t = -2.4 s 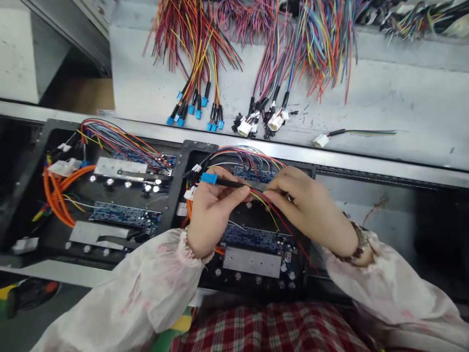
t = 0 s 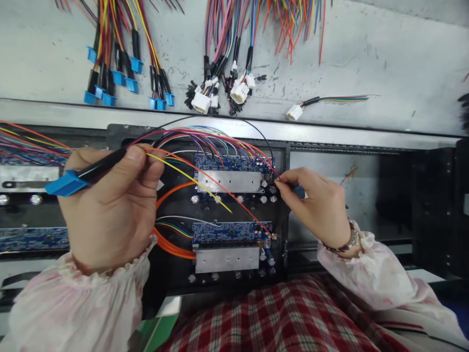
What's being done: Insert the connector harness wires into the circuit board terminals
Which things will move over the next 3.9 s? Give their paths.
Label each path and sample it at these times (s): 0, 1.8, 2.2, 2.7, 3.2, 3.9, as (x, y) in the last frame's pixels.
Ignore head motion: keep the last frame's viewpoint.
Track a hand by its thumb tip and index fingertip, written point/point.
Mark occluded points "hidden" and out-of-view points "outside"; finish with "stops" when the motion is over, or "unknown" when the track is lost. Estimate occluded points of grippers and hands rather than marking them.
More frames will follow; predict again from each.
blue connector wire harness: (125, 156) (120, 152) (95, 159) (129, 164) (162, 165) (159, 148)
left hand: (156, 158)/(108, 176) (150, 155)/(103, 158) (131, 152)/(87, 161) (135, 164)/(140, 160) (173, 183)/(169, 174) (180, 186)/(177, 172)
right hand: (281, 182)/(278, 184) (275, 172)/(278, 171) (205, 171)/(206, 171) (195, 162)/(194, 165) (195, 162)/(194, 165) (248, 188)/(242, 181)

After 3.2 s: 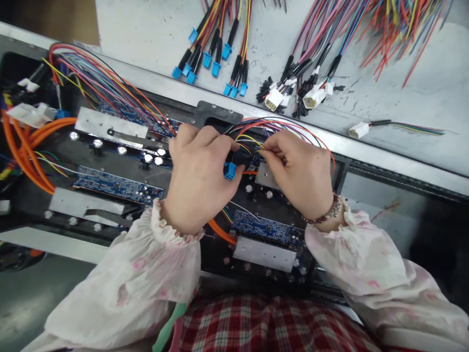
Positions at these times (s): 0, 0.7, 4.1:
blue connector wire harness: (236, 147) (240, 130) hidden
left hand: (239, 165)/(239, 156) (244, 170)/(244, 156) outside
right hand: (266, 151)/(262, 154) (321, 190)/(315, 181) outside

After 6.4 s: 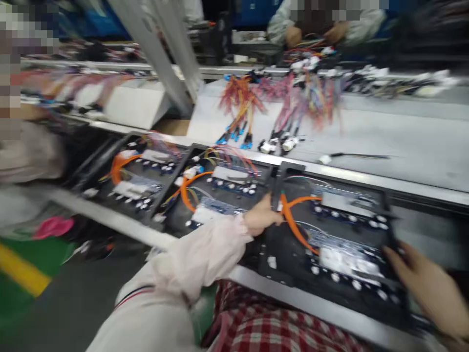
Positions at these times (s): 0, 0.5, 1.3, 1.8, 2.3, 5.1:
black tray with circuit boards: (333, 235) (317, 237) (307, 234) stops
white connector wire harness: hidden hidden (324, 178) (349, 161) (313, 177) (300, 174)
left hand: (283, 224)/(287, 201) (280, 217)/(283, 189) (331, 161)/(329, 147) (374, 164)/(367, 163) (328, 181)/(316, 180) (309, 170)/(293, 168)

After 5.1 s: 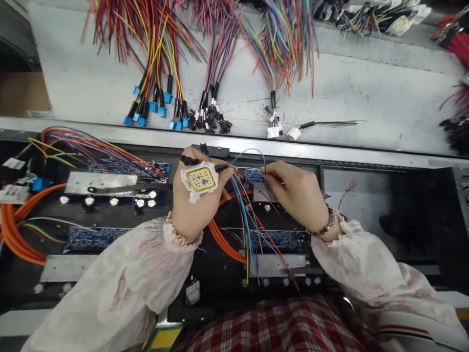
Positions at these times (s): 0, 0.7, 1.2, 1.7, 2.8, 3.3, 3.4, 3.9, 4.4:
white connector wire harness: (224, 173) (220, 168) (220, 167) (212, 168) (213, 167) (209, 162) (213, 164) (213, 163) (219, 166)
left hand: (236, 165)/(210, 163) (234, 163)/(214, 158) (232, 164)/(219, 153) (232, 161)/(212, 158) (233, 159)/(219, 159) (229, 158)/(212, 154) (230, 158)/(208, 155) (232, 160)/(199, 162) (236, 160)/(203, 162)
right hand: (268, 175)/(264, 175) (265, 176)/(260, 176) (268, 186)/(269, 187) (264, 173)/(261, 174) (264, 174)/(264, 173) (279, 173)/(276, 171) (272, 171)/(270, 169) (283, 174)/(278, 172) (284, 173)/(281, 173)

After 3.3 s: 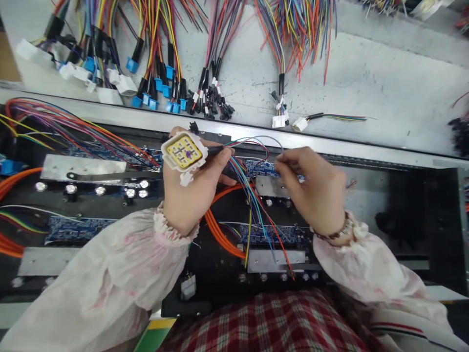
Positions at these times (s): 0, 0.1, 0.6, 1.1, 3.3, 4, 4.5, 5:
white connector wire harness: (211, 153) (215, 155) (216, 154) (223, 157) (230, 176) (216, 154) (216, 150) (218, 149)
bundle of white connector harnesses: (81, 44) (81, 44) (81, 44) (81, 44) hidden (299, 55) stops
left hand: (234, 150)/(214, 143) (235, 149)/(210, 144) (237, 152)/(201, 152) (242, 151)/(204, 152) (231, 165)/(209, 159) (239, 153)/(204, 147) (242, 147)/(207, 143) (241, 144)/(208, 144)

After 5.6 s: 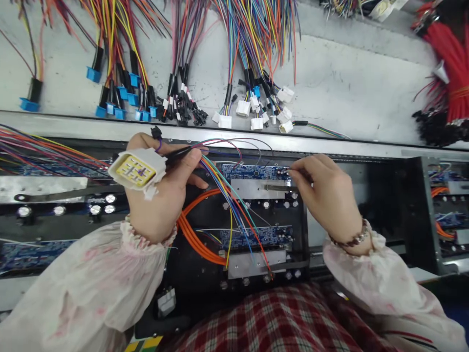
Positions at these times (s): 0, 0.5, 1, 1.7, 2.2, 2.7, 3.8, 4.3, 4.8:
left hand: (201, 154)/(165, 153) (202, 151)/(167, 151) (204, 153)/(164, 152) (202, 152)/(159, 154) (202, 155)/(175, 154) (203, 154)/(163, 155) (204, 154)/(166, 155) stops
right hand: (287, 172)/(284, 174) (283, 172)/(281, 171) (278, 171)/(280, 168) (259, 168)/(258, 167) (260, 167)/(258, 168) (270, 159)/(266, 159) (259, 160)/(258, 161) (252, 167)/(256, 166) (285, 171)/(281, 169)

